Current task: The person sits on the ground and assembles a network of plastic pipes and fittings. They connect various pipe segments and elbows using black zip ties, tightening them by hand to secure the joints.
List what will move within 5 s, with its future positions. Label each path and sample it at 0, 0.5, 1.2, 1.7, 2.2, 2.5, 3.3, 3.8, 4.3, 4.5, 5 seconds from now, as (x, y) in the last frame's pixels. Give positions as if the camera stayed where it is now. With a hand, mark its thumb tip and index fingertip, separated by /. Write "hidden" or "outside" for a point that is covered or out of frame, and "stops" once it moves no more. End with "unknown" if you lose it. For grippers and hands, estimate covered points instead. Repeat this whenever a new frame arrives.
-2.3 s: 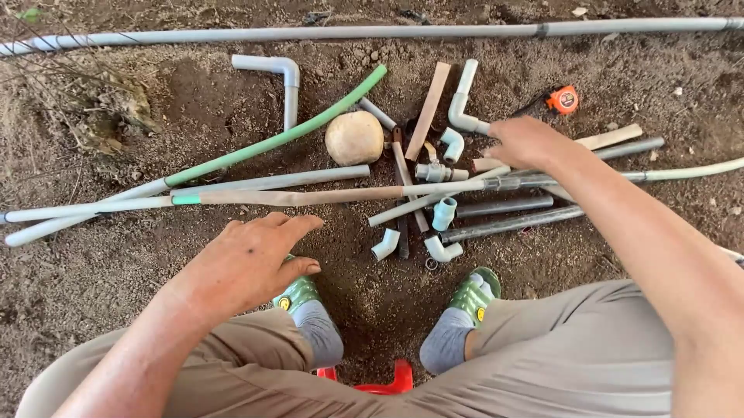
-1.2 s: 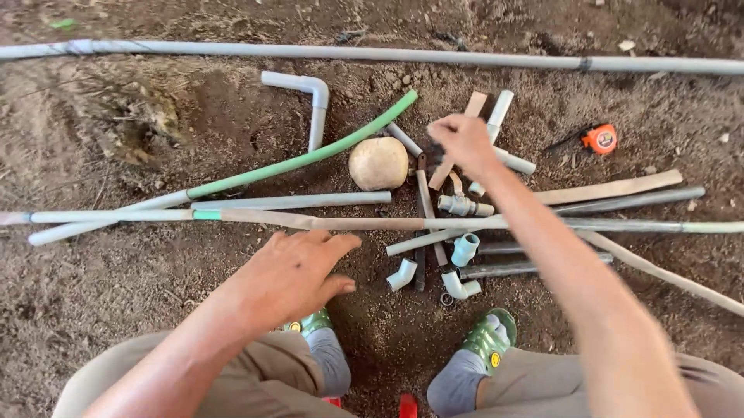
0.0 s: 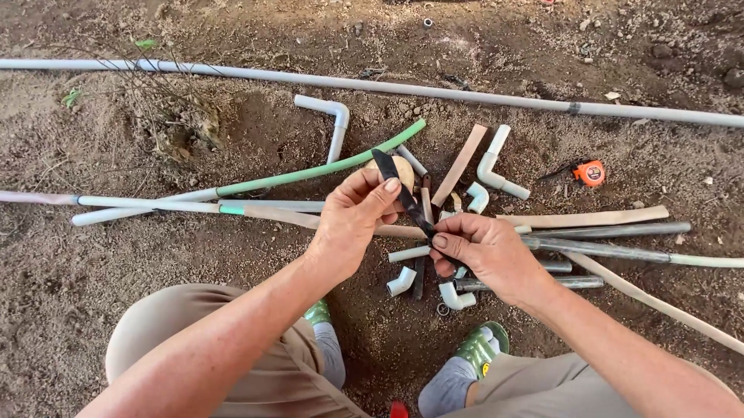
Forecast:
black rubber strip: (410, 204) (390, 212) (425, 229) (427, 228) (423, 230) (423, 228) (427, 220) (419, 207) (410, 229) stops
left hand: (397, 180)/(395, 188) (381, 174)/(386, 172) (418, 245)/(423, 236) (416, 247)/(412, 239) (413, 254)/(409, 247) (398, 260)/(396, 251) (389, 256)/(387, 255) (373, 224)/(369, 204) (414, 246)/(402, 227) (418, 238)/(413, 217) (416, 226)/(420, 226)
right hand: (434, 241)/(428, 240) (417, 275)/(409, 269) (446, 224)/(434, 230) (454, 215)/(446, 231) (458, 203)/(458, 219) (466, 198)/(463, 215) (473, 186)/(475, 203) (464, 188)/(463, 199) (415, 221)/(413, 230) (419, 220)/(415, 228) (449, 216)/(449, 212)

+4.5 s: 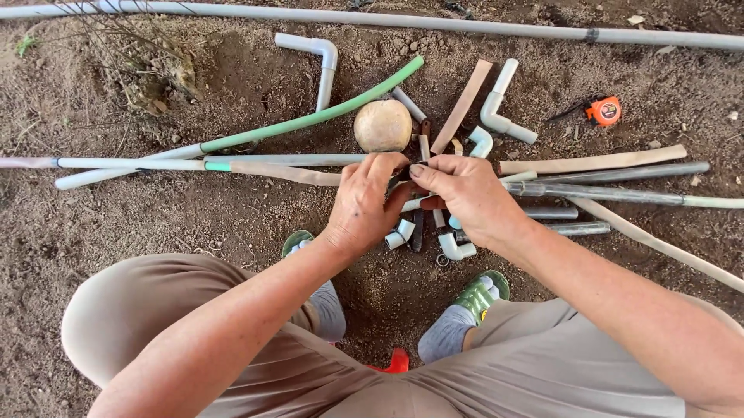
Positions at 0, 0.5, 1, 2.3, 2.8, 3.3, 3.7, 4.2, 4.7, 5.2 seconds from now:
black rubber strip: (402, 174) (397, 174) (377, 182) (328, 187) (279, 174) (315, 186) (321, 182) (338, 144) (341, 152) (330, 175)
long flat brown hose: (320, 179) (320, 179) (320, 179) (261, 157) (211, 136) (254, 150) (260, 151) (269, 148) (269, 154) (275, 147)
long gray pipe with pale green extension: (604, 194) (604, 194) (604, 194) (614, 187) (606, 183) (617, 183) (619, 186) (616, 187) (615, 185) (621, 183)
white pipe with green tip and purple hose: (131, 164) (131, 164) (131, 164) (68, 169) (63, 165) (81, 169) (83, 167) (94, 160) stops
left hand: (411, 187)/(405, 164) (407, 173)/(412, 172) (389, 183)/(385, 176) (324, 146)/(326, 136) (265, 119)/(265, 112) (309, 136)/(310, 130) (315, 137)/(317, 130) (331, 144)/(334, 135) (335, 151)/(337, 144) (339, 166)/(344, 161)
right hand: (410, 166)/(406, 175) (447, 163)/(447, 160) (420, 192)/(424, 179) (411, 178)/(408, 155) (418, 174)/(416, 151) (420, 171)/(417, 147) (420, 173)/(414, 148) (415, 181)/(414, 158) (411, 181)/(405, 156) (403, 170)/(396, 148)

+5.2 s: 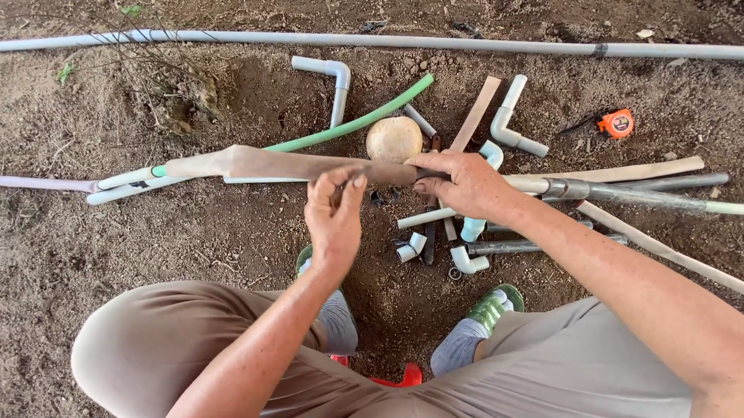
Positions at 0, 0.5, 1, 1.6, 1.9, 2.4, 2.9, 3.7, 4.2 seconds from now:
black rubber strip: (342, 192) (373, 203) (406, 209) (408, 202) (412, 204) (422, 185) (424, 191) (412, 231) (413, 227)
long flat brown hose: (291, 166) (291, 183) (296, 193) (297, 177) (297, 178) (296, 186) (298, 202) (292, 238) (298, 233)
long gray pipe with pale green extension: (630, 195) (624, 200) (634, 203) (630, 197) (631, 199) (632, 204) (636, 211) stops
white pipe with green tip and purple hose: (126, 178) (125, 184) (130, 186) (133, 180) (133, 182) (132, 190) (139, 192) (134, 197) (145, 191)
left hand: (351, 183)/(356, 178) (391, 194)/(394, 205) (403, 193)/(410, 194) (414, 214)/(414, 216) (421, 213)/(423, 227) (428, 176)/(431, 198) (434, 172)/(429, 178) (390, 213)/(375, 177) (411, 224)/(396, 178)
right hand: (412, 186)/(405, 165) (416, 196)/(406, 172) (414, 206)/(405, 171) (416, 195)/(406, 170) (415, 195)/(409, 173) (414, 200)/(400, 188) (411, 199)/(406, 202) (410, 219)/(405, 227) (411, 212)/(413, 226)

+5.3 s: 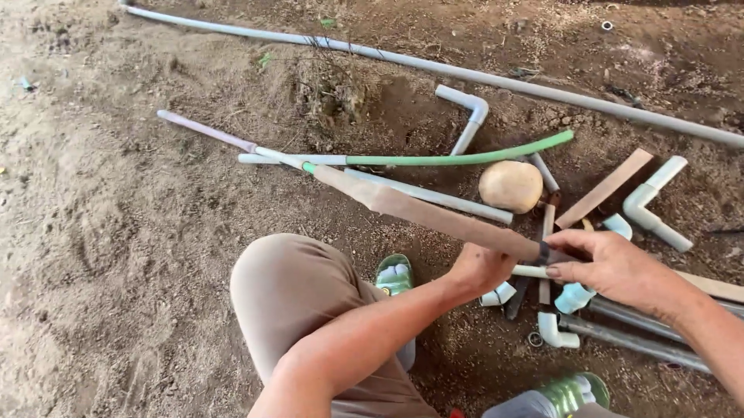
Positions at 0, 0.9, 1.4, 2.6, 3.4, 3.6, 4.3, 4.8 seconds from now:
black rubber strip: (543, 252) (537, 250) (552, 246) (534, 255) (540, 271) (540, 271) (548, 268) (545, 254)
long flat brown hose: (424, 214) (425, 204) (429, 203) (422, 214) (421, 229) (424, 227) (430, 221) (426, 212)
white pipe with green tip and purple hose: (279, 157) (307, 157) (308, 159) (306, 160) (315, 161) (317, 162) (320, 161) (308, 159)
left hand: (513, 250)/(520, 250) (539, 287)/(534, 292) (558, 246)/(552, 268) (551, 270)/(526, 221) (537, 275)/(535, 254) (527, 267)/(536, 266) (539, 265)/(543, 269) (528, 266)/(531, 267)
right hand: (547, 273)/(535, 254) (544, 262)/(539, 241) (539, 257)/(535, 234) (539, 239)/(536, 247) (537, 253)/(541, 263) (542, 254)/(544, 262) (545, 283)/(529, 245) (546, 268)/(533, 242)

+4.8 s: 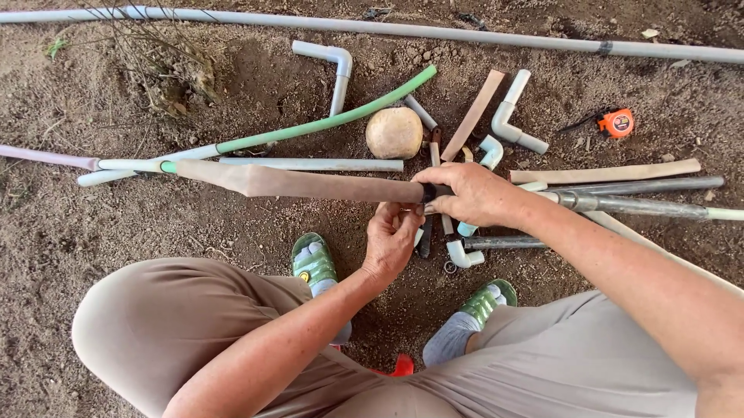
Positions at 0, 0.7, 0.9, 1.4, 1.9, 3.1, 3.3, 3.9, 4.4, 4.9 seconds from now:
long flat brown hose: (302, 186) (321, 200) (345, 186) (346, 190) (366, 171) (436, 170) (447, 169) (432, 175) (438, 192) (445, 192)
long gray pipe with pale green extension: (637, 207) (724, 218) outside (735, 217) (734, 203) (585, 186) (593, 190) (623, 205) (646, 205) (638, 206)
white pipe with green tip and purple hose: (130, 165) (209, 178) (225, 170) (224, 170) (226, 159) (235, 153) (249, 147) (231, 155) (224, 162) (163, 166)
left hand: (418, 208)/(421, 208) (437, 217)/(431, 220) (440, 245)/(438, 220) (441, 234)/(441, 215) (436, 243)/(439, 227) (440, 261)/(432, 246) (431, 255)/(432, 247) (385, 231)/(388, 232) (272, 158)/(301, 162) (208, 152)/(227, 154)
right hand: (429, 207)/(414, 185) (438, 219)/(424, 206) (471, 203)/(459, 200) (467, 202)/(457, 198) (491, 197)/(484, 185) (531, 192)/(541, 183) (540, 197)/(545, 181) (534, 201)/(532, 198) (542, 211)/(537, 200) (553, 212)/(539, 205)

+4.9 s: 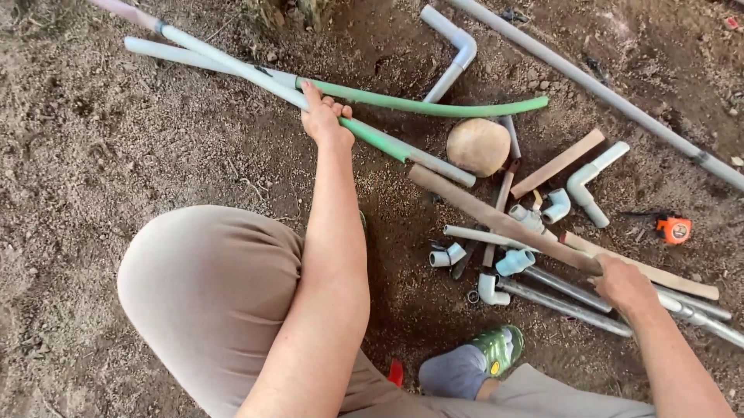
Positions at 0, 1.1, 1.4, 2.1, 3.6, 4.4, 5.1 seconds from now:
long flat brown hose: (500, 222) (509, 223) (509, 227) (500, 223) (475, 192) stops
long gray pipe with pale green extension: (715, 327) (668, 302) (680, 317) stops
white pipe with green tip and purple hose: (250, 73) (273, 93) (277, 96) (272, 92) (274, 83) (274, 83) (282, 85)
left hand: (303, 81)/(321, 92) (365, 143)/(375, 147) (375, 151)/(384, 153) (377, 151)/(384, 152) (393, 133)/(394, 142) (393, 132)/(394, 141) (404, 135)/(402, 145)
right hand: (604, 288)/(590, 275) (600, 282)/(597, 275) (599, 290)/(597, 282) (524, 257)/(533, 248) (466, 207)/(472, 185) (468, 200)/(475, 179) (468, 197)/(476, 175)

